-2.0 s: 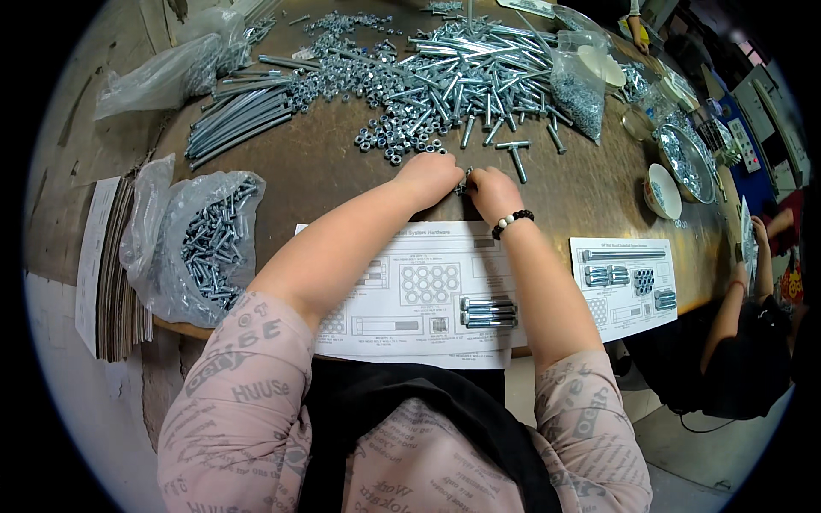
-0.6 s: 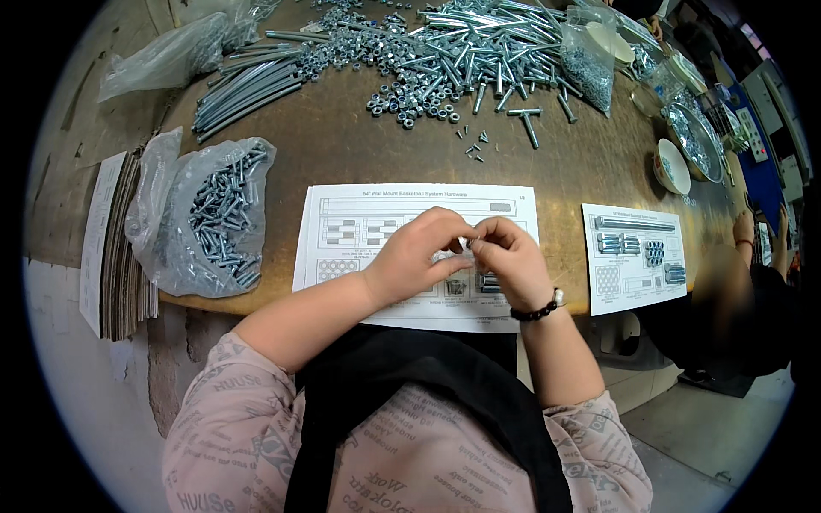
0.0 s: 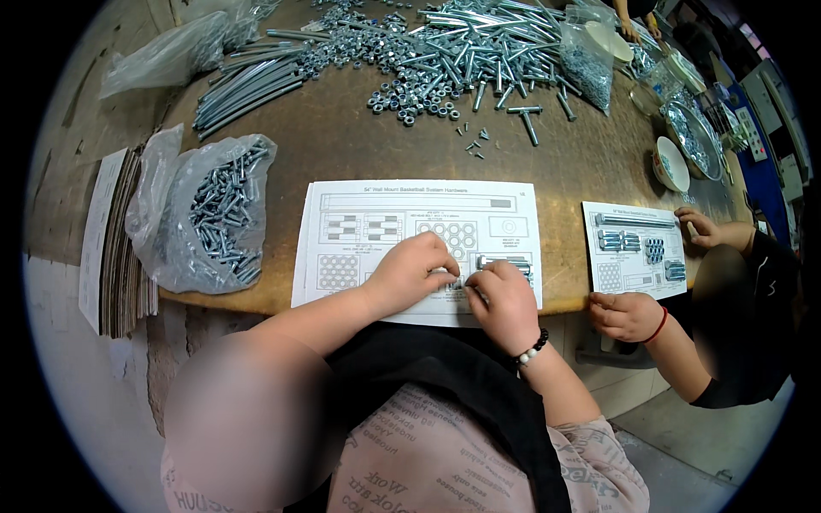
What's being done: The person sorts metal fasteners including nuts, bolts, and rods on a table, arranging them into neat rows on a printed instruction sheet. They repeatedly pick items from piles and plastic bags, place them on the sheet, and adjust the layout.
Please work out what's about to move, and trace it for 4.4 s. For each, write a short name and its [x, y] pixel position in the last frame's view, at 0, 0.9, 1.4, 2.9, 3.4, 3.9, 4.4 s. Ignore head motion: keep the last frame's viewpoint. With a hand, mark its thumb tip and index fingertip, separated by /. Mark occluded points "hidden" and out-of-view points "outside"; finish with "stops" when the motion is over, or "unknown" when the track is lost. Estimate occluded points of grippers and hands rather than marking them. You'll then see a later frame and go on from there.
pair of steel lock nuts: hidden hidden hidden hidden hidden [386, 96] [369, 112]
left hand: [452, 280]/[454, 271] [448, 270]/[460, 253] [442, 284]/[454, 267] [444, 284]/[448, 265] [371, 129]/[373, 106] [388, 118]/[386, 109] [372, 128]/[371, 121]
right hand: [471, 289]/[475, 286] [463, 283]/[467, 278] [477, 281]/[475, 275] [482, 279]/[479, 268] [464, 135]/[465, 120] [456, 122]/[459, 120] [451, 126]/[449, 117]

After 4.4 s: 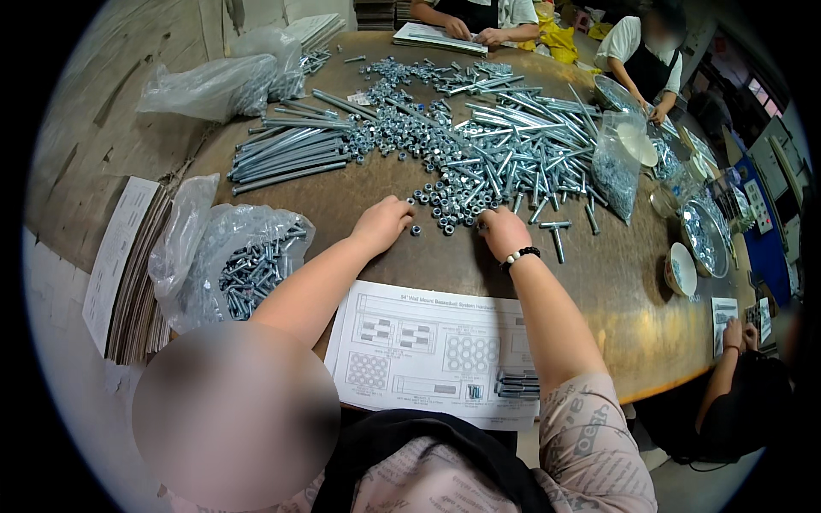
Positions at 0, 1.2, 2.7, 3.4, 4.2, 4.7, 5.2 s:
pair of steel lock nuts: [408, 208] [465, 341] stops
pair of steel lock nuts: [481, 223] [486, 343] stops
pair of steel lock nuts: hidden hidden [419, 236] [442, 333] [463, 351] stops
pair of steel lock nuts: hidden hidden [449, 250] [495, 336] [484, 353] stops
pair of steel lock nuts: hidden hidden hidden [434, 262] [434, 262] [431, 263] [461, 364]
steel lock nut: hidden hidden hidden hidden hidden [448, 259] [489, 368]
left hand: [410, 226]/[409, 218] [414, 214]/[412, 185] [410, 261]/[413, 245] [439, 339]/[443, 324] [434, 287]/[437, 263] [428, 270]/[431, 258] [456, 373]/[464, 357]
right hand: [484, 233]/[483, 223] [489, 246]/[493, 227] [448, 262]/[457, 256] [492, 345]/[491, 333] [479, 310]/[479, 292] [453, 262]/[454, 255] [488, 374]/[496, 362]

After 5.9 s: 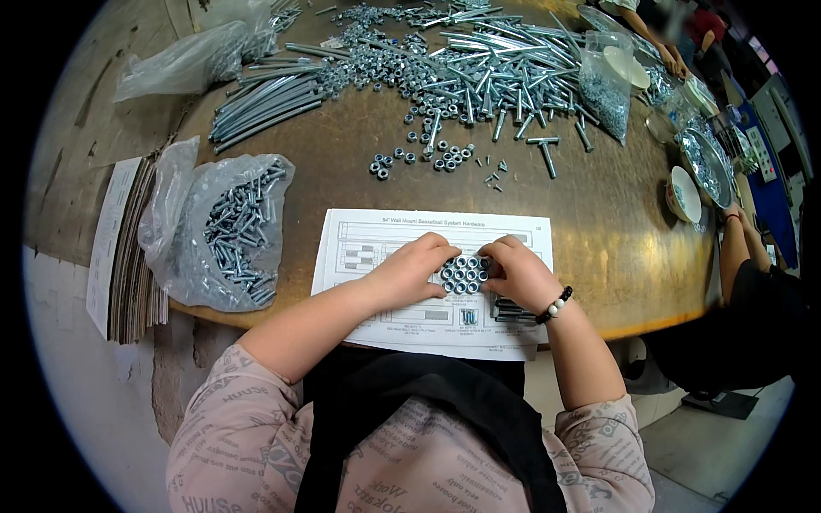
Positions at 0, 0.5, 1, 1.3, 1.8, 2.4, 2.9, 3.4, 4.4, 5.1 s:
long steel bolts: hidden hidden hidden [263, 122] [270, 124] [315, 62] [418, 231] [435, 233] stops
bunch of short bolts: hidden hidden hidden hidden hidden hidden hidden hidden [267, 222] [356, 256]
left hand: [442, 295]/[458, 254] [441, 293]/[455, 258] [432, 281]/[443, 241] [321, 146]/[316, 125] [309, 123]/[310, 110] [279, 46]/[268, 30] [357, 240]/[356, 223] [342, 234]/[345, 220] [257, 229]/[261, 227] [344, 269]/[348, 254]
right hand: [486, 287]/[482, 258] [483, 286]/[478, 260] [482, 290]/[481, 250] [495, 261]/[499, 230] [483, 241]/[486, 216] [459, 158]/[467, 124] [502, 238]/[503, 229] [534, 235]/[533, 229] [277, 228]/[280, 227] [378, 229]/[380, 213]

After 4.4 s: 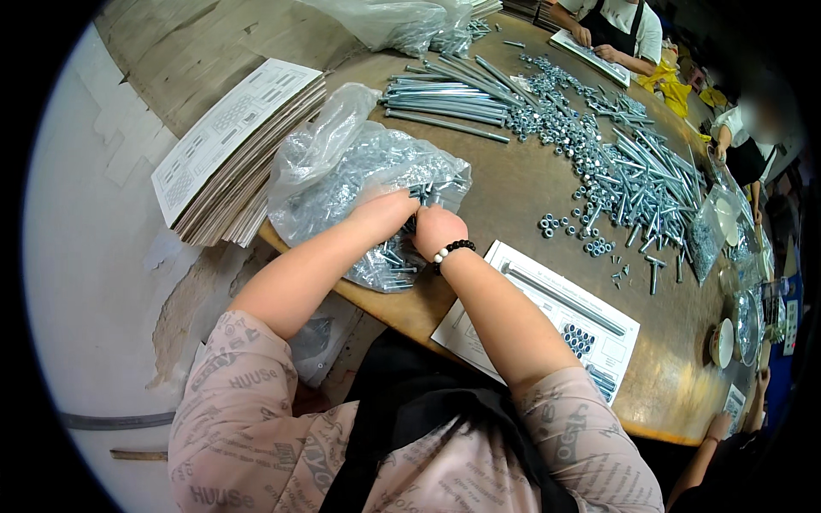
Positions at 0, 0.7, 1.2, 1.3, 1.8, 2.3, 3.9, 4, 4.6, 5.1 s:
bunch of short bolts: [416, 212] [508, 290] [504, 295] [506, 299] [513, 300] [516, 297] hidden hidden hidden hidden
bunch of short bolts: hidden hidden hidden hidden hidden hidden [551, 295] [552, 299] [543, 321] [540, 318]
left hand: [404, 213]/[406, 213] [492, 296]/[501, 286] [491, 292]/[499, 280] [492, 296]/[500, 280] [492, 310]/[505, 284] [498, 303]/[511, 281] [521, 297]/[530, 288] [528, 304]/[538, 295] [529, 325]/[549, 305] [526, 320]/[537, 307]
right hand: [424, 223]/[423, 223] [533, 277]/[536, 264] [497, 309]/[500, 295] [503, 312]/[506, 301] [510, 316]/[522, 300] [523, 306]/[531, 296] [566, 300]/[565, 288] [568, 303]/[568, 291] [576, 305]/[581, 293] [523, 346]/[526, 337]

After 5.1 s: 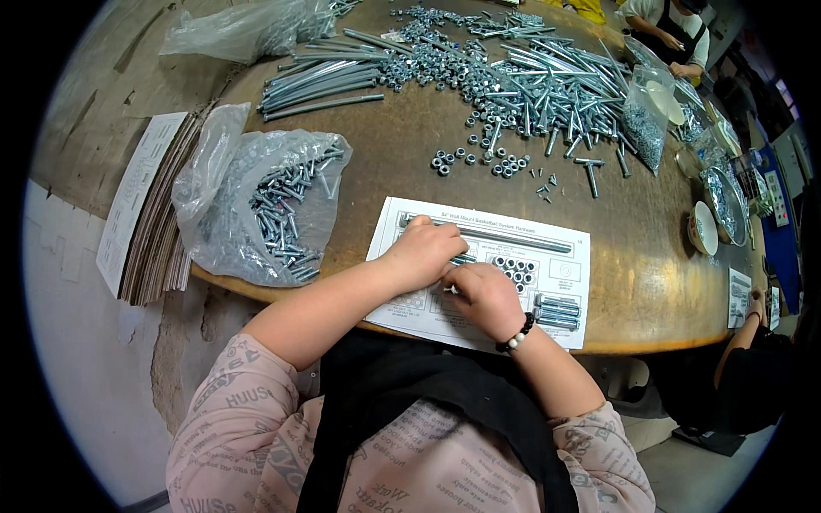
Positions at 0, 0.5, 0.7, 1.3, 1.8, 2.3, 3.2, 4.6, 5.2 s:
printed instruction sheet: [482, 277] [482, 277] [482, 277] [482, 277] [482, 280] [482, 278] [607, 317] [668, 314] [670, 305]
bunch of short bolts: [460, 262] [464, 260] [463, 263] [466, 260] [673, 291] stops
left hand: [452, 268]/[460, 251] [454, 275]/[465, 249] [451, 274]/[464, 250] [457, 272]/[465, 249] [428, 244]/[430, 219] [379, 253]/[382, 233] [541, 283]/[545, 265] [531, 238]/[543, 210] [437, 191]/[443, 179]
right hand: [453, 297]/[451, 287] [469, 288]/[475, 275] [465, 294]/[476, 288] [484, 273]/[489, 263] [566, 301]/[570, 290] [580, 353]/[584, 333] [638, 373]/[630, 367] [687, 301]/[691, 293] [496, 183]/[498, 173]

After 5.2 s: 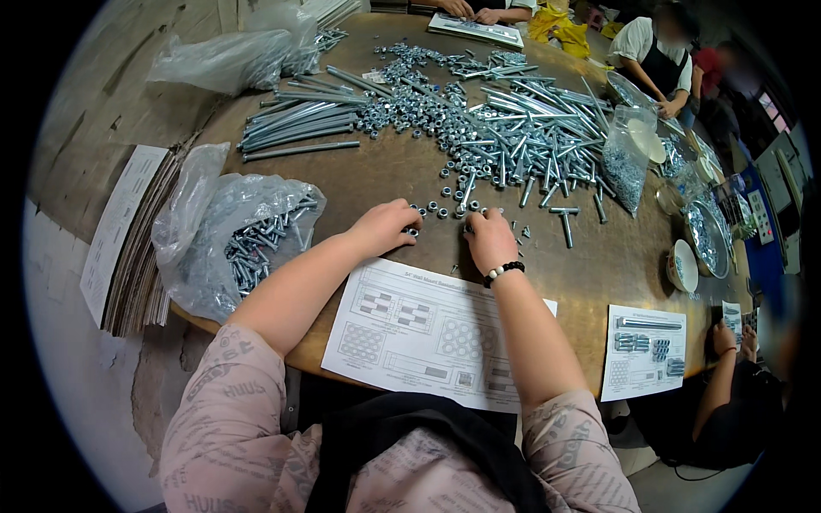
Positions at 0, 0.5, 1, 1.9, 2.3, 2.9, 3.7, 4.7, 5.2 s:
pair of steel lock nuts: [410, 231] [410, 229] [464, 323] [463, 326] stops
pair of steel lock nuts: [468, 227] [475, 248] [484, 331] stops
pair of steel lock nuts: hidden hidden [418, 211] [418, 213] [424, 241] [458, 337] stops
pair of steel lock nuts: hidden hidden [438, 210] [433, 206] [454, 244] [478, 342] stops
pair of steel lock nuts: hidden hidden hidden hidden hidden hidden [485, 223] [500, 259] [482, 367]
left hand: [410, 243]/[416, 230] [410, 239]/[411, 227] [458, 326]/[466, 318] [420, 221]/[419, 210] [424, 250]/[428, 236] [456, 349]/[472, 320] [456, 222]/[460, 204] [476, 229]/[481, 216] [434, 336]/[443, 326]
right hand: [469, 234]/[471, 224] [471, 255]/[473, 245] [483, 337]/[484, 325] [440, 214]/[438, 207] [452, 250]/[455, 238] [475, 352]/[483, 325] [485, 231]/[491, 221] [495, 265]/[500, 256] [480, 377]/[491, 366]

